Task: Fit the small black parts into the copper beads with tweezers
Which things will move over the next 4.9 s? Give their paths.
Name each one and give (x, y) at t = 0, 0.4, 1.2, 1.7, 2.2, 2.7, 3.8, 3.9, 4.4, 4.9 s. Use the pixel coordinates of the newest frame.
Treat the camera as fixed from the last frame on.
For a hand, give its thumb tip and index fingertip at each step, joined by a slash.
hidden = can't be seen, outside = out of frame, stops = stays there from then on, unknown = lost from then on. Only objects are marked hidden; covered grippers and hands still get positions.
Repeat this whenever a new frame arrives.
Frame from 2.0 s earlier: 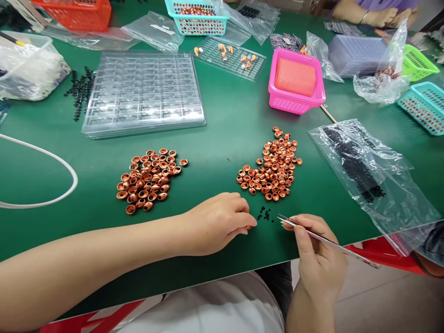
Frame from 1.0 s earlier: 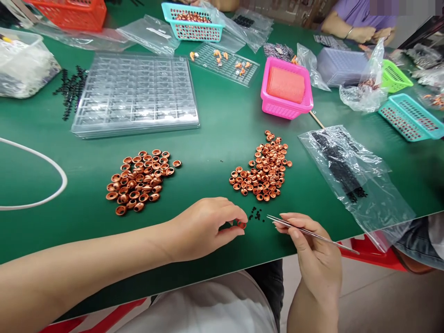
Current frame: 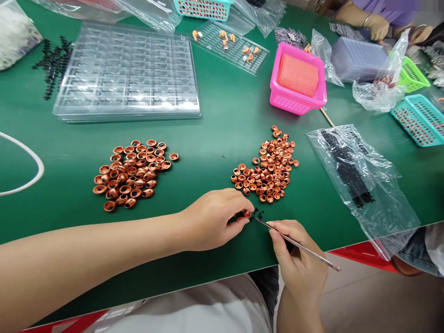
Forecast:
metal tweezers: (297, 244) (306, 262) (299, 267) (298, 272) (299, 272) (297, 270) (323, 253) (324, 253) (322, 255) (311, 265)
copper bead: (248, 214) (252, 221) (253, 222) (252, 223) (253, 223) (251, 224) (255, 231) (255, 232) (254, 234) (253, 229)
left hand: (245, 218)/(251, 217) (253, 225)/(259, 223) (254, 226)/(260, 224) (254, 226)/(258, 223) (252, 226)/(258, 223) (254, 225)/(254, 228) (257, 237)/(259, 234) (257, 240)/(258, 237) (256, 241)/(259, 237) (254, 235)/(258, 234)
right hand: (274, 235)/(275, 230) (279, 244)/(282, 242) (272, 246)/(275, 243) (269, 247)/(272, 244) (271, 247)/(273, 244) (270, 249)/(273, 245) (301, 239)/(306, 239) (302, 240)/(307, 240) (299, 243)/(304, 243) (280, 247)/(289, 247)

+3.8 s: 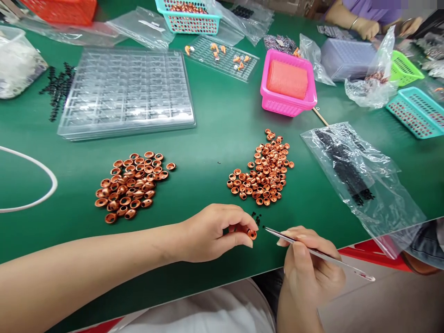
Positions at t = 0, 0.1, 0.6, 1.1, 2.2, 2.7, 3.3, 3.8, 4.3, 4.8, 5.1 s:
metal tweezers: (319, 254) (319, 254) (318, 256) (307, 267) (304, 269) (301, 270) (309, 261) (307, 258) (307, 258) (314, 260) (321, 258)
copper bead: (252, 235) (252, 236) (251, 238) (250, 233) (249, 233) (247, 233) (207, 216) (181, 210) stops
left hand: (253, 241)/(256, 238) (254, 244)/(255, 241) (253, 245)/(255, 241) (250, 239)/(254, 237) (249, 237)/(255, 236) (246, 235)/(253, 237) (204, 218)/(212, 224) (231, 202)/(233, 169) (240, 211)/(247, 189) (235, 220)/(243, 211) (249, 229)/(255, 224)
right hand: (298, 241)/(301, 241) (298, 242)/(302, 242) (295, 245)/(300, 244) (277, 250)/(284, 249) (272, 249)/(276, 247) (270, 250)/(272, 249) (279, 247)/(285, 248) (279, 246)/(283, 247) (279, 247)/(284, 249) (287, 244)/(291, 245) (298, 242)/(303, 244)

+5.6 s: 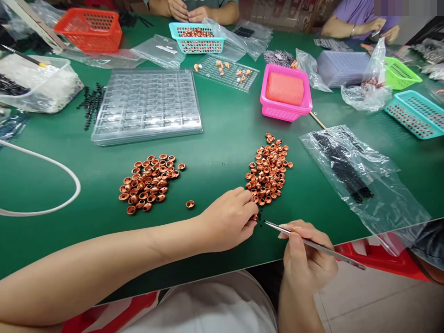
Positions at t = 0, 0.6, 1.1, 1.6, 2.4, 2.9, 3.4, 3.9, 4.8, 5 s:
metal tweezers: (314, 245) (305, 238) (304, 236) (303, 237) (302, 238) (300, 237) (300, 238) (301, 239) stops
copper bead: (254, 217) (246, 225) (243, 224) (244, 223) hidden hidden (240, 227) stops
left hand: (253, 219)/(254, 218) (244, 226)/(245, 228) (242, 222)/(243, 228) (242, 223)/(245, 227) (248, 239)/(250, 237) (249, 240)/(254, 236) (249, 242)/(253, 237) (244, 235)/(248, 236) (240, 230)/(241, 229) (240, 231)/(241, 229)
right hand: (294, 233)/(298, 234) (285, 233)/(284, 232) (282, 229)/(281, 228) (280, 231)/(282, 229) (280, 232)/(281, 230) (278, 232)/(278, 230) (278, 234)/(279, 231) (279, 234)/(279, 233) stops

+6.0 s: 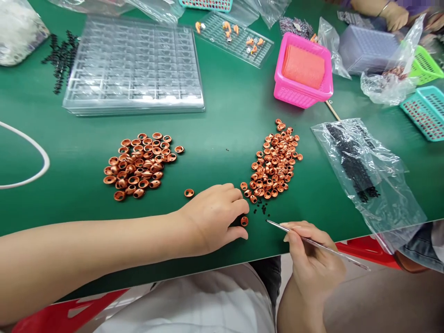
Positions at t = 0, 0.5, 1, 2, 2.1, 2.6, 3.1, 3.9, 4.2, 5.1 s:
metal tweezers: (318, 245) (311, 243) (309, 256) (300, 264) (299, 264) (300, 266) (301, 265) (307, 262) (304, 261) (319, 254)
copper bead: (244, 221) (245, 221) (251, 220) (252, 218) (252, 218) (252, 219) (252, 218) (254, 226) (254, 225) hidden
left hand: (246, 232)/(244, 217) (245, 226)/(247, 218) (249, 221)/(253, 225) (252, 221)/(257, 222) (253, 222)/(257, 222) (252, 220)/(257, 221) (252, 221)/(257, 221) (251, 225)/(256, 231) (253, 224)/(257, 230) (216, 194)/(220, 189)
right hand: (290, 233)/(296, 232) (285, 231)/(289, 231) (282, 239)/(288, 239) (270, 241)/(273, 238) (270, 241)/(273, 238) (270, 241)/(272, 239) (272, 241)/(275, 238) (277, 243)/(279, 241) (275, 243)/(277, 242) (289, 242)/(299, 240)

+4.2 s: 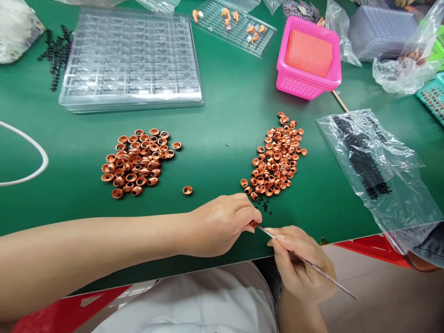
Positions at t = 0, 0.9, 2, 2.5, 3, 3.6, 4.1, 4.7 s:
metal tweezers: (307, 262) (324, 255) (322, 258) (332, 255) (318, 228) (315, 227) (315, 225) (311, 223)
copper bead: (254, 224) hidden hidden hidden (198, 183) stops
copper bead: (244, 183) (244, 183) (244, 183) (238, 187) (252, 207) (253, 214) hidden hidden
left hand: (253, 223)/(258, 229) (214, 191)/(219, 186) (234, 194)/(241, 179) (234, 192)/(239, 191) (249, 211)/(255, 213) (251, 218)/(256, 221) (253, 230)/(258, 233) (252, 233)/(255, 234)
right hand: (277, 242)/(278, 242) (292, 241)/(302, 240) (288, 242)/(298, 241) (299, 238)/(306, 236) (290, 218)/(291, 215) (287, 218)/(289, 216) (289, 217)/(288, 216) (288, 215)/(285, 217)

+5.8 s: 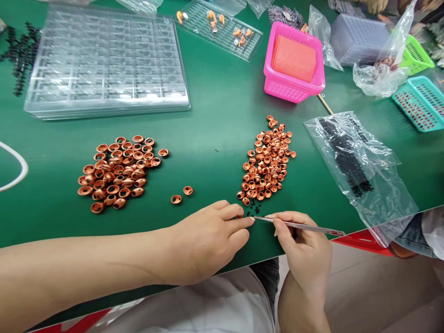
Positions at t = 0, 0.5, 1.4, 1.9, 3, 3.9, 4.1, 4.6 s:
metal tweezers: (299, 226) (302, 226) (301, 225) (300, 224) (299, 222) (298, 225) (298, 227) (300, 254)
copper bead: hidden hidden hidden hidden (239, 219) (239, 210) (239, 210) (244, 218)
left hand: (239, 241)/(244, 243) (242, 239)/(245, 240) (242, 239)/(242, 239) (242, 238)/(240, 237) (239, 219)/(242, 221) (237, 212)/(242, 213) (237, 212)/(242, 213) (241, 222)/(249, 223)
right hand: (277, 219)/(275, 218) (279, 218)/(278, 217) (277, 218)/(275, 214) (277, 216)/(276, 214) (275, 215)/(275, 210) (274, 219)/(275, 214) (275, 219)/(275, 216) (270, 240)/(273, 238)

